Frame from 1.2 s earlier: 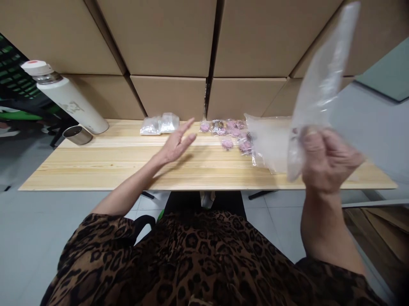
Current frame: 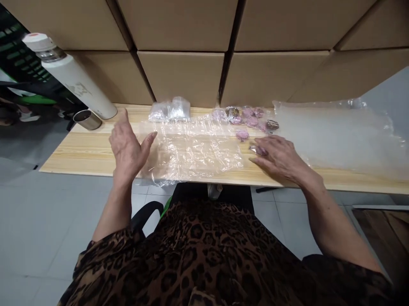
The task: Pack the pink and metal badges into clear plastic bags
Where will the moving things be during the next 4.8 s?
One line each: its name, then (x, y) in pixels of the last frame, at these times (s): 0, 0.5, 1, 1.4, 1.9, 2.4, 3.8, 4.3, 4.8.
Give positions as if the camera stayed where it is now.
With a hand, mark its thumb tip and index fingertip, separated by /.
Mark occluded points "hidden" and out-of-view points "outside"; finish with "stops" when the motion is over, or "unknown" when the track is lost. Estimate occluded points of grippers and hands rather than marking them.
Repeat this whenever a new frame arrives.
clear plastic bag: (190, 151) (190, 151) (190, 151) (190, 151) (190, 151) (190, 151) (217, 167) (223, 165) (245, 163)
wrapped pink badge: (258, 150) (266, 149) (232, 159) (234, 156) (234, 163) (232, 158) (214, 137) (214, 137) hidden
wrapped pink badge: (242, 135) (242, 135) (251, 137) (260, 138) (240, 154) (232, 152) (213, 135) (214, 135) hidden
left hand: (160, 134)/(133, 112) (244, 168)/(241, 150) (236, 156)/(228, 152) (231, 152)/(225, 141) (233, 153)/(233, 151) (237, 163)/(229, 150) (232, 179)/(228, 163) (198, 142)/(191, 146) (229, 137)/(230, 144)
right hand: (255, 155)/(254, 142) (267, 144)/(262, 135) unknown

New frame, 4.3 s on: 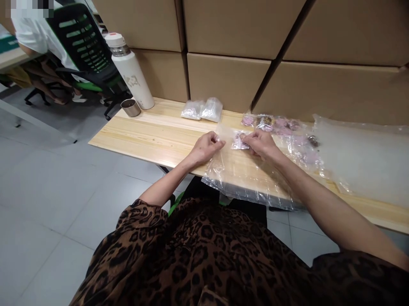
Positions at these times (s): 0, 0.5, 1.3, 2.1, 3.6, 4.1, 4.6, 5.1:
clear plastic bag: (252, 168) (276, 171) (285, 169) (286, 167) (265, 115) (295, 129) (271, 136) (247, 113)
left hand: (226, 142)/(218, 145) (261, 143)/(259, 150) (252, 144)/(250, 138) (270, 138)/(265, 134) (273, 75)/(267, 81) (313, 143)/(294, 126) (275, 140)/(259, 128) (246, 99)/(233, 96)
right hand: (239, 135)/(247, 142) (254, 137)/(262, 144) (248, 141)/(253, 139) (261, 154)/(266, 134) (290, 161)/(294, 155) (301, 133)/(270, 134) (287, 134)/(262, 129) (245, 116)/(246, 115)

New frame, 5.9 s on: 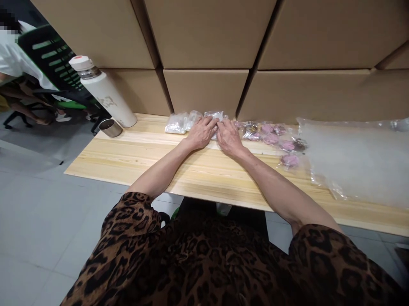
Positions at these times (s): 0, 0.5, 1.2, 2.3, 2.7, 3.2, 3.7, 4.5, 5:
clear plastic bag: hidden hidden hidden (350, 158) (315, 180) (231, 181) (224, 176) (219, 184) (219, 184)
wrapped pink badge: (289, 160) (289, 160) (289, 160) (289, 160) (289, 160) (289, 160) (289, 160) (295, 147) (247, 172)
left hand: (216, 127)/(218, 119) (216, 128)/(216, 118) (215, 127)/(216, 118) (230, 128)/(229, 117) (269, 161)/(267, 145) (186, 168)/(183, 159) (178, 157)/(174, 150) (230, 198)/(229, 180) (247, 171)/(248, 170)
right hand: (218, 130)/(214, 125) (240, 119)/(233, 114) (241, 135)/(237, 130) (345, 148)/(347, 156) (281, 167)/(271, 171) (244, 199)/(235, 193) (287, 167)/(283, 159) (299, 157)/(300, 160) (252, 172)/(245, 164)

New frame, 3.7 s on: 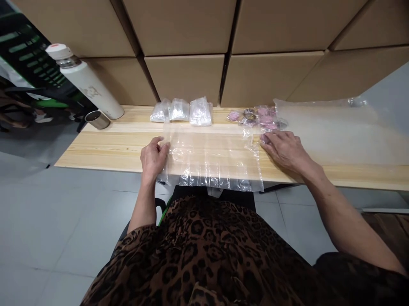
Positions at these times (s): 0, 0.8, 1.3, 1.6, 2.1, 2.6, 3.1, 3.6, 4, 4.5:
clear plastic bag: (212, 159) (204, 161) (204, 161) (204, 161) (204, 161) (204, 161) (204, 161) (214, 165) (220, 173) (225, 172)
wrapped pink badge: (266, 139) (270, 126) (228, 148) (223, 150) (221, 149) (226, 163) (227, 159) (254, 156) (237, 154) (211, 150)
wrapped pink badge: (234, 116) (234, 116) (234, 116) (230, 119) (244, 121) (229, 155) (229, 154) (256, 154) (239, 151) (212, 147)
left hand: (167, 143)/(163, 139) (215, 173)/(214, 157) (227, 148)/(230, 148) (221, 145)/(224, 146) (218, 146)/(220, 141) (229, 158)/(230, 149) (227, 155)/(226, 145) (190, 159)/(194, 153) (179, 163)/(171, 166) (178, 167)/(177, 170)
right hand: (264, 144)/(262, 138) (273, 134)/(275, 137) (230, 145)/(226, 142) (229, 122)/(229, 117) (238, 128)/(241, 123) (229, 159)/(237, 142) (226, 154)/(227, 152) (255, 151)/(259, 151) (236, 147)/(242, 149) (202, 146)/(212, 147)

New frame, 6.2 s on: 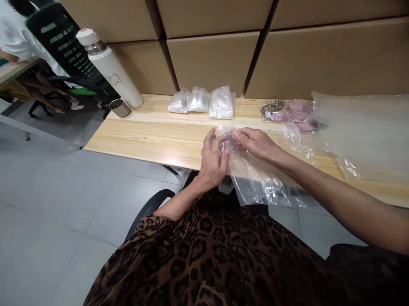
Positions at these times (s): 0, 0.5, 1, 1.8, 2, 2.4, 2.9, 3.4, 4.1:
clear plastic bag: (259, 167) (265, 164) (264, 163) (264, 137) (270, 159) (266, 153) (245, 133) (254, 139) (208, 89)
left hand: (231, 147)/(230, 141) (239, 138)/(235, 132) (253, 136)/(253, 138) (248, 129)/(258, 128) (256, 131)/(257, 130) (256, 127)/(251, 127) (231, 109)/(236, 107) (262, 134)/(252, 130) (208, 83)/(202, 73)
right hand: (228, 132)/(231, 142) (235, 141)/(238, 136) (247, 145)/(248, 139) (257, 146)/(251, 129) (266, 142)/(260, 139) (262, 151)/(264, 132) (255, 156)/(257, 151) (256, 137)/(256, 134) (246, 136)/(254, 122)

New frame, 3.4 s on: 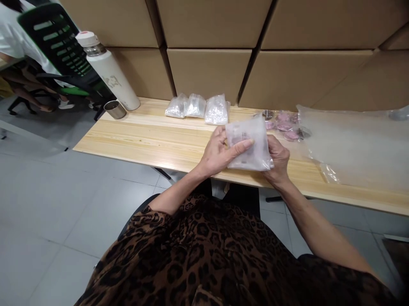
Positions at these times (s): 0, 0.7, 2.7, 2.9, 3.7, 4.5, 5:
clear plastic bag: (248, 144) (205, 97) (201, 103) stops
clear plastic bag: hidden hidden (376, 150) (367, 149) (260, 155) (251, 163) (254, 164)
left hand: (255, 140)/(246, 136) (205, 91)/(199, 82) (249, 145)/(252, 124) (245, 141)/(248, 121) (207, 155)/(207, 141) (213, 169)/(209, 156) (214, 171)/(210, 156)
right hand: (249, 143)/(249, 141) (240, 142)/(247, 129) (315, 149)/(326, 160) (336, 142)/(334, 153) (214, 161)/(209, 162) (257, 191)/(260, 177) (282, 128)/(278, 122)

